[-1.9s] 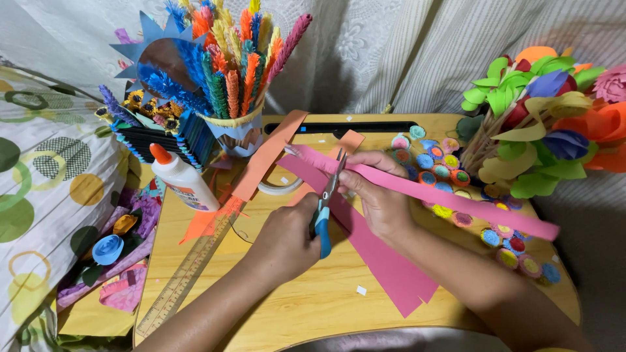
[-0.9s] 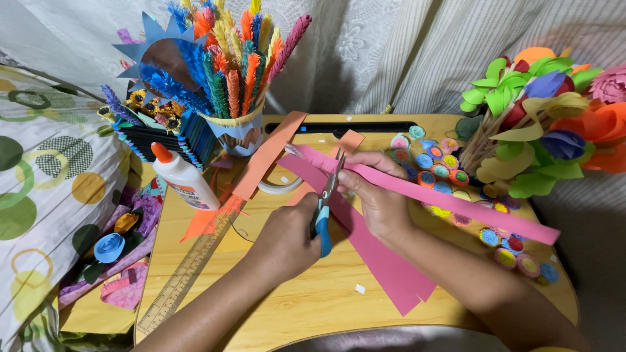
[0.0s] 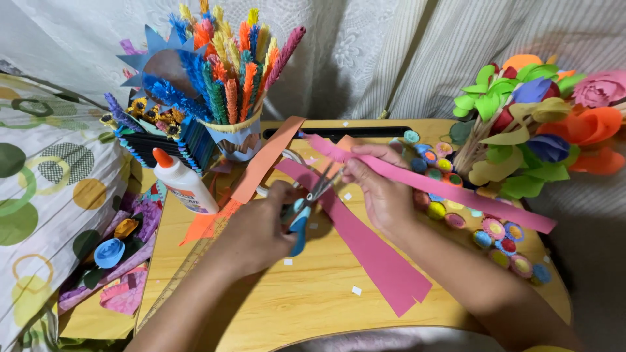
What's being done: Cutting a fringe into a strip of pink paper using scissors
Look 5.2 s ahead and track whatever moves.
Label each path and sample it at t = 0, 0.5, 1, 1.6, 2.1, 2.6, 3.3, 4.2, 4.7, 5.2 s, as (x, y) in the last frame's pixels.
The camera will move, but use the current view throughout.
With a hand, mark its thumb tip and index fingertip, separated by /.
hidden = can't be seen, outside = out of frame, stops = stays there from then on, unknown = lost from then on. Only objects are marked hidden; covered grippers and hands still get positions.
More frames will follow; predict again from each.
blue-handled scissors: (307, 200) (318, 229) (320, 237) stops
fringed pink paper strip: (426, 184) (426, 172) (415, 169) (426, 176) (422, 175) (418, 170) (420, 170) (417, 160) stops
left hand: (294, 233)/(295, 200) (293, 248)/(290, 239) (276, 165)/(294, 184) (297, 199)/(284, 161) (290, 199)/(273, 153) (279, 184)/(264, 155) (274, 180)/(262, 159) (276, 190)/(266, 162) (276, 185)/(267, 161) (283, 190)/(279, 161)
right hand: (349, 161)/(353, 150) (350, 163)/(349, 149) (347, 174)/(344, 157) (347, 184)/(347, 167) (346, 176)/(347, 161) (349, 178)/(346, 162) (347, 191)/(343, 176) (354, 175)/(346, 159) stops

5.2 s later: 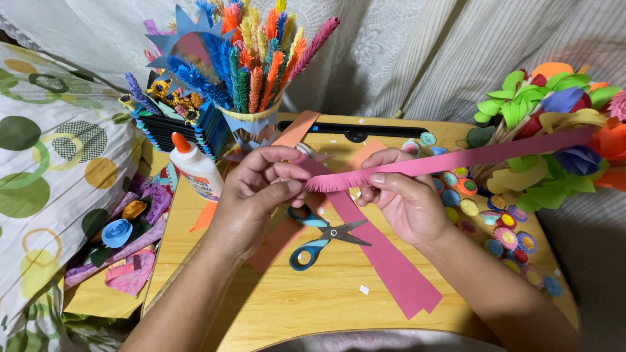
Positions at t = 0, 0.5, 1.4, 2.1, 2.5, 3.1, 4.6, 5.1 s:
blue-handled scissors: (331, 233) (331, 233) (331, 233) (331, 234) (329, 235) (334, 206) (342, 198) (342, 199)
fringed pink paper strip: (440, 162) (440, 167) (442, 179) (470, 180) (469, 180) (483, 173) (445, 199) (444, 199)
left hand: (301, 184)/(298, 155) (341, 216)/(330, 176) (328, 200)/(329, 202) (319, 252)/(314, 238) (291, 244)/(305, 242) (323, 253)/(321, 193) (334, 241)/(333, 220) (334, 242)/(339, 215)
right hand: (375, 175)/(365, 161) (368, 188)/(362, 176) (364, 197)/(359, 191) (387, 162)/(389, 152) (385, 162)/(387, 150) (407, 143)/(415, 135) (360, 183)/(367, 171) (359, 183)/(366, 173)

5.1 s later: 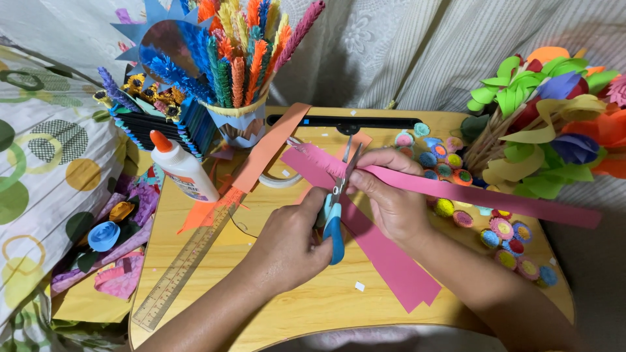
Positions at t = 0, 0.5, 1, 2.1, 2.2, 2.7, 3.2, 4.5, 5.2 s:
left hand: (328, 237)/(332, 210) (326, 235)/(332, 208) (329, 241)/(330, 221) (328, 240)/(335, 216) (327, 241)/(335, 216) (326, 241)/(331, 224) (323, 239)/(326, 222) stops

